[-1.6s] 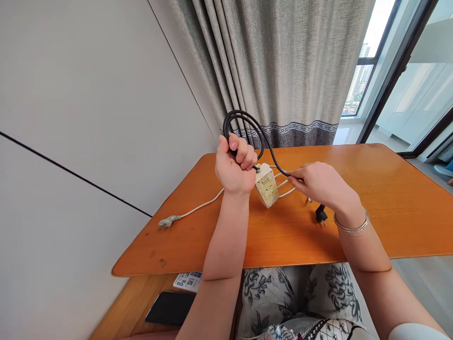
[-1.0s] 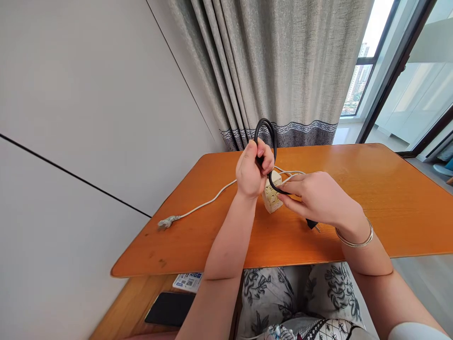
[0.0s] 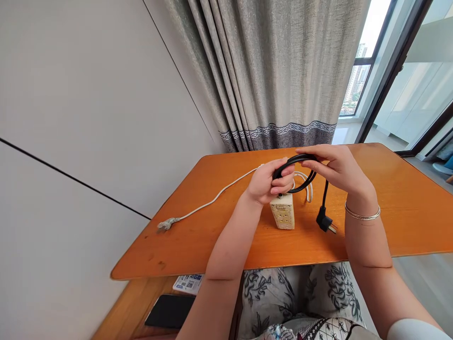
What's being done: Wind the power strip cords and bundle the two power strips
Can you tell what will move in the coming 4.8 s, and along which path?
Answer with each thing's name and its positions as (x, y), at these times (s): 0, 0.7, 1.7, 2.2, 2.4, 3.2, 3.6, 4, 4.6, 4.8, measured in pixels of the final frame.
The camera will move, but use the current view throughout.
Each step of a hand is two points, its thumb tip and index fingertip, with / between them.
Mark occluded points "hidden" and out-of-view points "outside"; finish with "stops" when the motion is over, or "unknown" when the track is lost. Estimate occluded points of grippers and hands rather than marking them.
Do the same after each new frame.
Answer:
cream power strip with black cord: (282, 209) (283, 208) (275, 194) (262, 184) (266, 186) (278, 194) (282, 210) (277, 202) (264, 187) (271, 173)
left hand: (290, 154)/(281, 174) (286, 144)/(280, 173) (227, 124)/(242, 153) (211, 129)/(238, 153) (225, 132)/(250, 157) (244, 137)/(258, 163) (268, 143)/(267, 162) (268, 145)/(269, 155) (206, 127)/(222, 144) (217, 132)/(227, 144)
right hand: (300, 162)/(291, 155) (307, 152)/(303, 165) (284, 163)/(277, 164) (282, 166)/(273, 162) (278, 166)/(272, 160) (283, 158)/(282, 154) (293, 140)/(291, 151) (292, 140)/(290, 150) (277, 204)/(273, 193) (291, 181)/(283, 171)

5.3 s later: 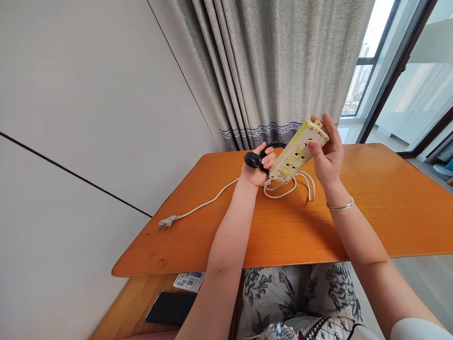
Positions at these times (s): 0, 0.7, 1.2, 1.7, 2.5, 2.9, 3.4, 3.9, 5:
cream power strip with black cord: (297, 153) (303, 156) (303, 156) (311, 149) (308, 148) (310, 148) (356, 154) hidden (351, 160)
white power strip with blue sockets and white cord: (268, 184) (268, 184) (268, 184) (268, 184) (268, 184) (268, 184) (268, 184) (268, 184) (263, 169)
left hand: (264, 143)/(263, 152) (276, 153)/(274, 160) (283, 158)/(288, 159) (281, 153)/(291, 156) (292, 157)/(291, 157) (290, 155)/(290, 156) (280, 152)/(281, 151) (273, 150)/(276, 150) (272, 178)/(276, 177)
right hand: (301, 139)/(317, 108) (297, 151)/(290, 153) (297, 144)/(298, 148) (311, 134)/(310, 141) (305, 145)/(304, 146) (305, 148)/(308, 146) (352, 153)/(362, 152) unknown

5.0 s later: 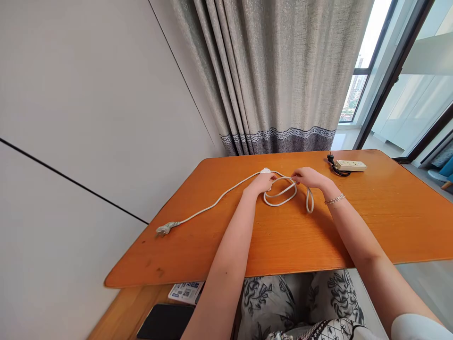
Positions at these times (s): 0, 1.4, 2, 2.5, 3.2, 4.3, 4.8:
white power strip with blue sockets and white cord: (266, 175) (273, 191) (287, 200) (284, 183) (274, 169) (262, 180) (286, 211)
left hand: (273, 183)/(277, 182) (281, 153)/(281, 165) (304, 174)/(299, 185) (270, 141)/(278, 148) (277, 147)/(279, 143) (267, 145)/(266, 145) (298, 165)/(298, 179)
right hand: (294, 178)/(293, 182) (295, 166)/(303, 134) (321, 140)/(317, 145) (298, 174)/(300, 155) (303, 172)/(297, 167) (296, 175)/(283, 161) (315, 155)/(303, 142)

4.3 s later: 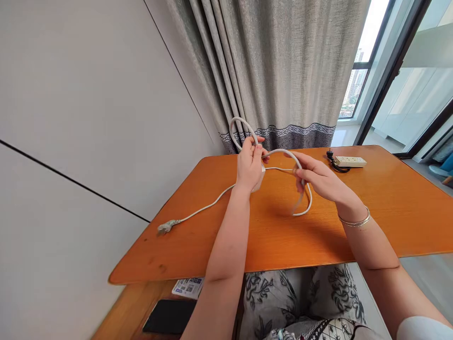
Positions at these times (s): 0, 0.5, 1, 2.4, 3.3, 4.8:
white power strip with blue sockets and white cord: (259, 177) (282, 207) (277, 204) (285, 203) (282, 194) (266, 169)
left hand: (264, 142)/(264, 142) (294, 161)/(295, 175) (291, 162)/(290, 172) (288, 178)/(297, 171) (255, 138)/(268, 141) (241, 135)/(247, 138)
right hand: (293, 171)/(280, 157) (312, 151)/(300, 138) (307, 149)/(301, 147) (315, 142)/(301, 141) (302, 150)/(301, 130) (294, 176)/(285, 160)

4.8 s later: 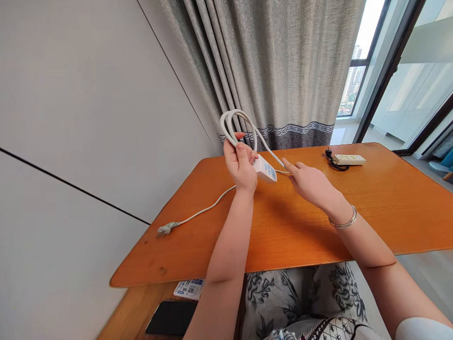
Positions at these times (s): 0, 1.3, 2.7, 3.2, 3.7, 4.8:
white power strip with blue sockets and white cord: (264, 169) (276, 198) (271, 178) (271, 177) (276, 178) (272, 207)
left hand: (237, 136)/(243, 138) (293, 161)/(298, 163) (203, 131)/(230, 135) (246, 136)/(262, 142) (280, 154)/(284, 150) (296, 168)/(301, 182)
right hand: (292, 175)/(283, 159) (320, 165)/(316, 165) (293, 155)/(289, 149) (292, 171)/(283, 166) (289, 185)/(280, 174) (306, 167)/(305, 158)

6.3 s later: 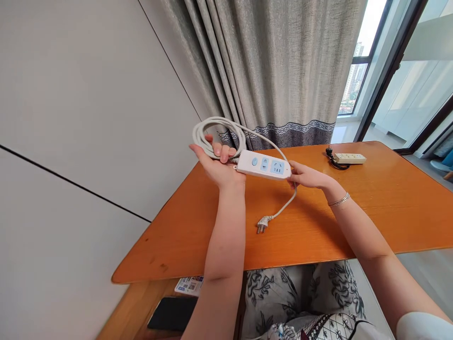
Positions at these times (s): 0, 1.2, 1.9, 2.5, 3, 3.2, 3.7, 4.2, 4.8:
white power strip with blue sockets and white cord: (263, 165) (279, 192) (286, 206) (290, 206) (283, 207) (279, 206) (285, 200) (277, 191) (310, 174)
left hand: (182, 136)/(224, 137) (288, 157)/(293, 155) (297, 164)/(309, 178) (258, 141)/(286, 153) (257, 134)/(284, 149) (256, 133)/(282, 151) (271, 137)/(292, 153) (292, 156)/(292, 156) (298, 167)/(285, 142)
right hand: (285, 177)/(281, 172) (288, 182)/(278, 179) (304, 158)/(305, 149) (318, 133)/(298, 145) (305, 140)/(301, 147) (309, 132)/(296, 149) (326, 124)/(308, 148) (349, 125)/(326, 139) (337, 139)/(311, 141)

